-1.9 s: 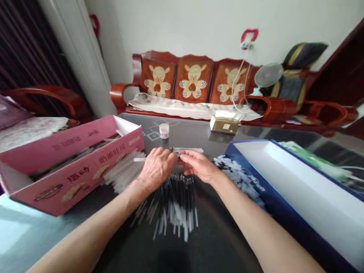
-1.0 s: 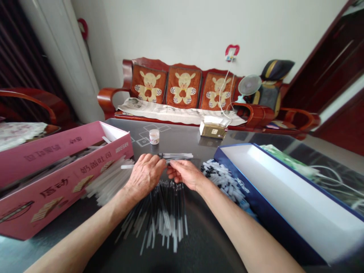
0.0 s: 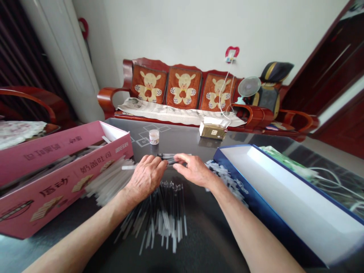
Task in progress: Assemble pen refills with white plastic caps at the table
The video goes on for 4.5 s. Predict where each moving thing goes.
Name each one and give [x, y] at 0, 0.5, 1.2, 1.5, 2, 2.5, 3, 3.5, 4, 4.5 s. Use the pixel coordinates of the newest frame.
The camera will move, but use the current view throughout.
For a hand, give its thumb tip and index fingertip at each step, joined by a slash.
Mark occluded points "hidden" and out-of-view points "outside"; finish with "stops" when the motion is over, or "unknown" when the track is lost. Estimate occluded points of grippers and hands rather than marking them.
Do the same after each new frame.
translucent white pen barrel: [144, 166] [139, 165] [157, 158] [171, 167] [175, 171] [168, 176] [168, 183] [174, 194] [137, 176] hidden
black ink pen refill: hidden [171, 166] [192, 211] stops
left hand: [164, 168]/[165, 167] [166, 168]/[162, 168] [164, 167]/[171, 165] [170, 172]/[174, 168] [172, 176]/[176, 171] [176, 179]/[171, 178] [176, 183]/[173, 181] [187, 178]/[187, 194] [153, 169]/[151, 176] [150, 179]/[149, 180]
right hand: [176, 165]/[172, 158] [178, 170]/[173, 166] [189, 189]/[189, 195] [192, 166]/[190, 170] [194, 165]/[195, 165] [184, 172]/[182, 167] [185, 169]/[183, 167] [197, 162]/[195, 161] [178, 181]/[174, 178] [190, 171]/[188, 166]

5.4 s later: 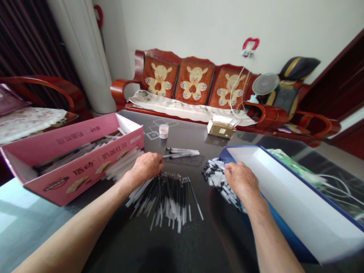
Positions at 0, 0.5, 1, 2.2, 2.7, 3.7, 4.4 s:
translucent white pen barrel: hidden hidden hidden [176, 157] [159, 154] [157, 161] [157, 159]
small bunch of black-tipped pens: [182, 152] [176, 152] [178, 159] [179, 156] stops
left hand: [162, 165]/[160, 165] [162, 162]/[161, 163] [163, 162]/[161, 163] [175, 156]/[175, 156] [172, 148]/[175, 145] [176, 161]/[172, 161] [173, 161]/[172, 162]
right hand: [227, 170]/[225, 170] [182, 153]/[179, 149] [186, 164]/[185, 160] [180, 161]/[179, 160] [185, 151]/[181, 152] [180, 159]/[179, 158] [180, 159]/[178, 157]

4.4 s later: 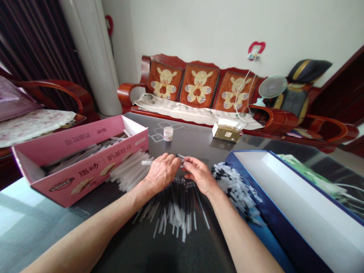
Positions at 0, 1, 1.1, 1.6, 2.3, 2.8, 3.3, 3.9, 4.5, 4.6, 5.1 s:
translucent white pen barrel: [162, 162] [162, 162] [162, 162] [161, 162] [162, 162] [162, 163] [163, 164] [159, 162] [165, 154] [170, 152] [178, 155]
black ink pen refill: [202, 208] [202, 208] [202, 208] [202, 208] [202, 208] [202, 208] [202, 208] [202, 208] [211, 207] [205, 209] hidden
black ink pen refill: hidden hidden hidden hidden hidden hidden hidden [184, 165] [202, 208] [203, 211] hidden
left hand: [177, 165]/[177, 166] [179, 165]/[177, 166] [179, 165]/[176, 166] [179, 166]/[176, 167] [178, 166]/[176, 168] [178, 165]/[177, 166] [179, 166]/[178, 167] [180, 165]/[174, 168] [177, 162]/[182, 160] [176, 162]/[184, 159] [178, 155]/[178, 152]
right hand: [185, 162]/[183, 161] [184, 163]/[182, 161] [186, 159]/[182, 164] [186, 160]/[181, 164] [184, 161]/[182, 168] [206, 166]/[202, 166] [188, 165]/[184, 161] [189, 168]/[185, 165] [205, 195]/[204, 195] [201, 197]/[201, 201] [202, 169]/[200, 170]

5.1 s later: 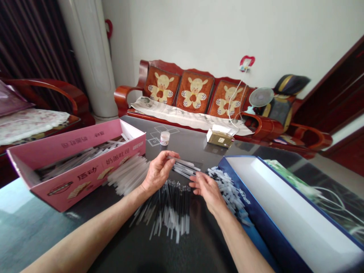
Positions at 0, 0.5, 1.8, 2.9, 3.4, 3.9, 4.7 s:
translucent white pen barrel: [175, 160] [183, 169] [180, 182] [146, 171] hidden hidden hidden
left hand: [175, 160]/[175, 157] [176, 172]/[179, 170] [192, 175]/[189, 189] [156, 171]/[156, 172] [162, 169]/[161, 169] [162, 168]/[161, 168] [167, 166]/[165, 169]
right hand: [197, 173]/[195, 174] [204, 166]/[204, 168] [197, 168]/[194, 170] [187, 176]/[188, 171] [196, 172]/[195, 169] [234, 186]/[230, 183] [196, 179]/[195, 181]

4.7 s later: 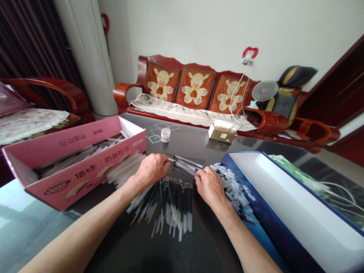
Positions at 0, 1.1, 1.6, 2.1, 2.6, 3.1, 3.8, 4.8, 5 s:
translucent white pen barrel: [183, 168] [167, 173] [165, 176] [163, 174] [163, 174] [164, 176] [168, 177] [165, 166] [169, 166]
left hand: [167, 163]/[166, 166] [186, 175]/[181, 174] [182, 174]/[179, 176] [180, 171]/[183, 166] [179, 171]/[182, 168] [181, 174]/[183, 171] [187, 179]/[186, 177] [179, 174]/[185, 173] [182, 177]/[189, 176]
right hand: [198, 176]/[197, 177] [192, 169]/[189, 173] [192, 169]/[190, 170] [196, 176]/[194, 175] [222, 171]/[218, 171] [230, 188]/[225, 192] [192, 177]/[190, 179] [242, 189]/[242, 192] [242, 195]/[244, 195]

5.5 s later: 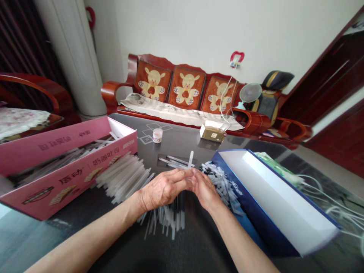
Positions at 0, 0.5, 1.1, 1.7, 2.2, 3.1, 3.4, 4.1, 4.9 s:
translucent white pen barrel: [189, 166] [174, 163] [162, 158] [176, 162] [170, 170] [175, 187] [145, 169] hidden hidden
left hand: [183, 186]/[193, 186] [175, 177]/[184, 174] [166, 163]/[172, 158] [175, 166]/[174, 164] [175, 171]/[173, 171] [187, 179]/[184, 189] [159, 166]/[157, 170] [151, 174]/[151, 170] [155, 168]/[154, 166]
right hand: [193, 169]/[186, 169] [230, 193]/[232, 195] [231, 196]/[230, 195] [197, 168]/[195, 170] [188, 166]/[187, 166] [201, 163]/[199, 161] [187, 171]/[185, 170] [183, 172]/[184, 166] [215, 168]/[213, 165]

